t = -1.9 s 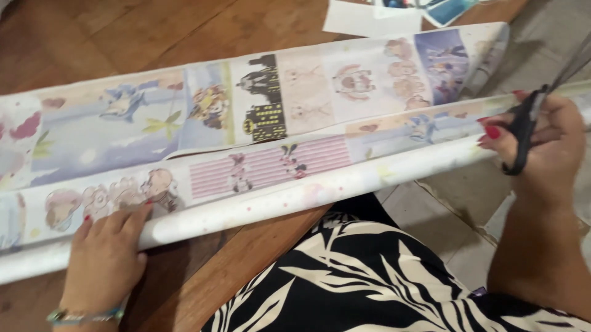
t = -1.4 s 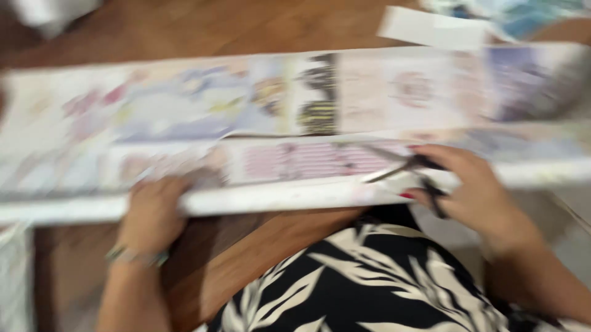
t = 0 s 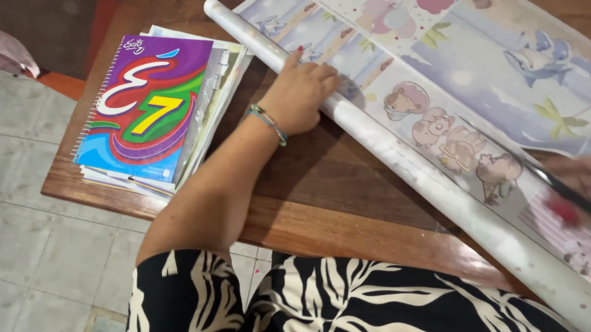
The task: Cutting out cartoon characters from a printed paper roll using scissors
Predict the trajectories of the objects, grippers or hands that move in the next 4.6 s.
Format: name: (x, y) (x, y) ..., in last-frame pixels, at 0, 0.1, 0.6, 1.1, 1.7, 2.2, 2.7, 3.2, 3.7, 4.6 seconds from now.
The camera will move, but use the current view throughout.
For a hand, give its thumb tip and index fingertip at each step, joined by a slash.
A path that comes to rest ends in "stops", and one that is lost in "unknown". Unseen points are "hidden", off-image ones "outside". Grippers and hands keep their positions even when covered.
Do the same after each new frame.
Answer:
black-handled scissors: (536, 171) (500, 120) (433, 76) (425, 68) (422, 69) (401, 63) (400, 63) (391, 58) (387, 53) (361, 32)
printed paper roll: (406, 161) (400, 157) (372, 143) (368, 142) (363, 140) (367, 146) stops
left hand: (311, 104)/(343, 82) (317, 106)/(355, 89) (354, 114)/(353, 118) (353, 111)/(354, 116) (350, 111)/(349, 118) (348, 132)/(358, 123) (345, 141)/(360, 125) (344, 143)/(360, 124) (344, 146)/(366, 117) (344, 143)/(363, 119)
right hand: (556, 142)/(528, 150) (521, 131)/(507, 123) (450, 80)/(444, 78) (444, 73)/(438, 71) (439, 72)/(435, 80) (414, 67)/(406, 69) (412, 69)/(408, 70) (403, 62)/(401, 67) (395, 56)/(391, 52) (367, 38)/(374, 36)

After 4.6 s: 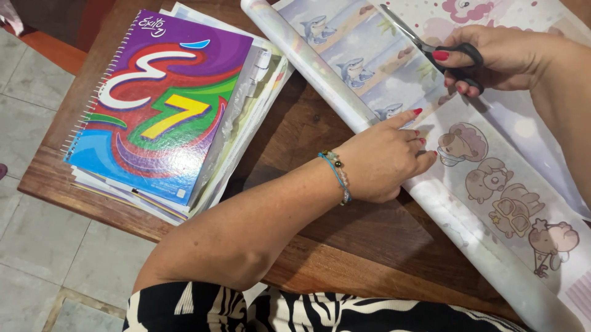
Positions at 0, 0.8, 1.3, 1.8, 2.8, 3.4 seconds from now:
black-handled scissors: (431, 52) (417, 37) (412, 35) (404, 23) (407, 10) outside
printed paper roll: (427, 189) (426, 189) (426, 189) (426, 189) (424, 185) (453, 214)
left hand: (399, 179)/(428, 158) (398, 180)/(429, 158) (397, 180)/(425, 158) (401, 176)/(422, 162) (403, 171)/(423, 162) (408, 163)/(419, 163)
right hand: (438, 60)/(444, 58) (417, 43)/(428, 48) (413, 43)/(423, 47) (405, 30)/(411, 30) (377, 14)/(381, 19) outside

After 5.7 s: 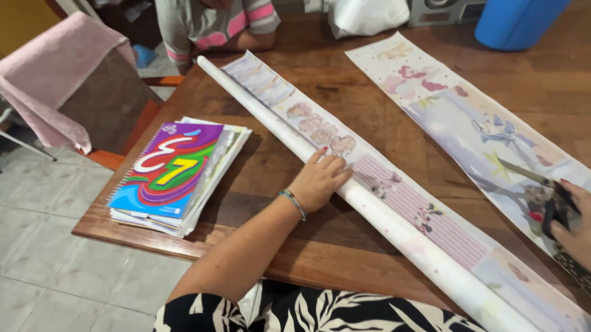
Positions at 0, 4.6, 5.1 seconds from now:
left hand: (340, 179)/(351, 171) (347, 183)/(359, 180) (348, 182)/(358, 180)

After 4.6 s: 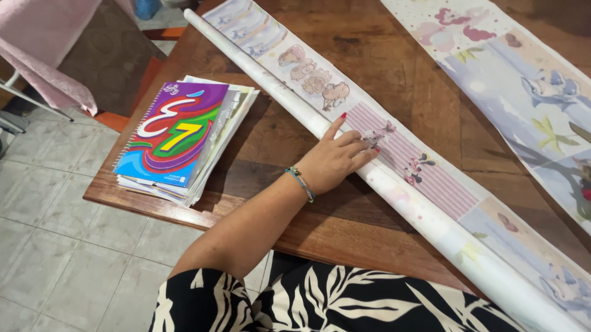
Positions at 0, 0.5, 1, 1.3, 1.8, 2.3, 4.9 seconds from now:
printed paper roll: (388, 186) (388, 185) (391, 169) (388, 175) (431, 198) (293, 74) (293, 74)
cartoon-printed paper strip: (526, 101) (526, 101) (526, 101) (526, 101) (526, 101) outside outside
left hand: (361, 154)/(374, 152) (362, 154)/(373, 152) (343, 117)/(370, 104) (332, 130)/(348, 100) (465, 237)/(502, 217) (472, 88)/(454, 70) (500, 44)/(500, 34)

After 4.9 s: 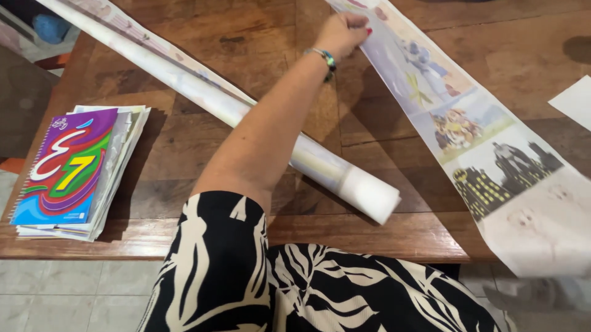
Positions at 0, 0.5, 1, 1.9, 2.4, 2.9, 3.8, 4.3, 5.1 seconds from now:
black-handled scissors: hidden hidden outside (263, 46) (461, 157) (478, 224) (487, 233) (489, 224) (554, 277)
cartoon-printed paper strip: (489, 166) (370, 128) (194, 72) (157, 111) (189, 134) (227, 162) (232, 144) (226, 142) (283, 168)

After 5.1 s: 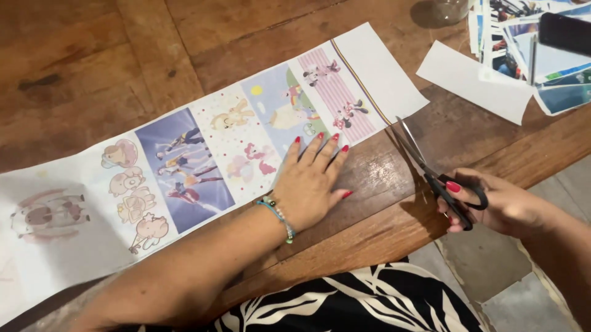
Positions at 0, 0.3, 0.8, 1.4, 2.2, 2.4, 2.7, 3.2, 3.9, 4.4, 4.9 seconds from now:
black-handled scissors: (432, 175) (426, 163) (420, 155) stops
left hand: (352, 190)/(347, 148) (343, 193)/(337, 150) (340, 195)/(336, 153) stops
right hand: (453, 192)/(439, 193) (447, 179)/(436, 179) (431, 168)/(428, 169) (432, 165)/(432, 166) (429, 167)/(428, 164) stops

